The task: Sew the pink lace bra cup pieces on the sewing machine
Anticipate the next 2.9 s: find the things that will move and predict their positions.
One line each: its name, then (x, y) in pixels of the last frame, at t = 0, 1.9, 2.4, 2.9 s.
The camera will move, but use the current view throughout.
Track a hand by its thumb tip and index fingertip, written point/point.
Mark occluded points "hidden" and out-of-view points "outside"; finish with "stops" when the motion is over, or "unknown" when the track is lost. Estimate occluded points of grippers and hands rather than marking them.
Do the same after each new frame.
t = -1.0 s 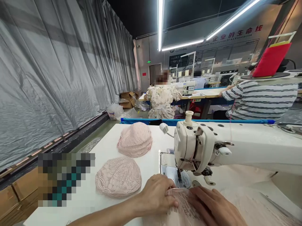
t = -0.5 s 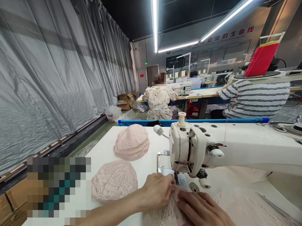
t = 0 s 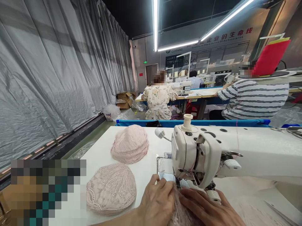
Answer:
pink lace bra cup piece: (178, 210) (182, 200) (177, 190) (172, 182)
left hand: (174, 196)/(173, 195) (185, 218)/(189, 225) unknown

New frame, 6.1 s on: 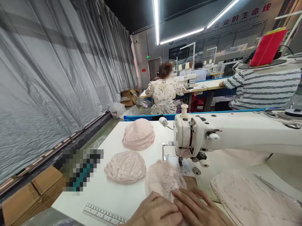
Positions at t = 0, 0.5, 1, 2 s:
pink lace bra cup piece: (166, 182) outside outside outside

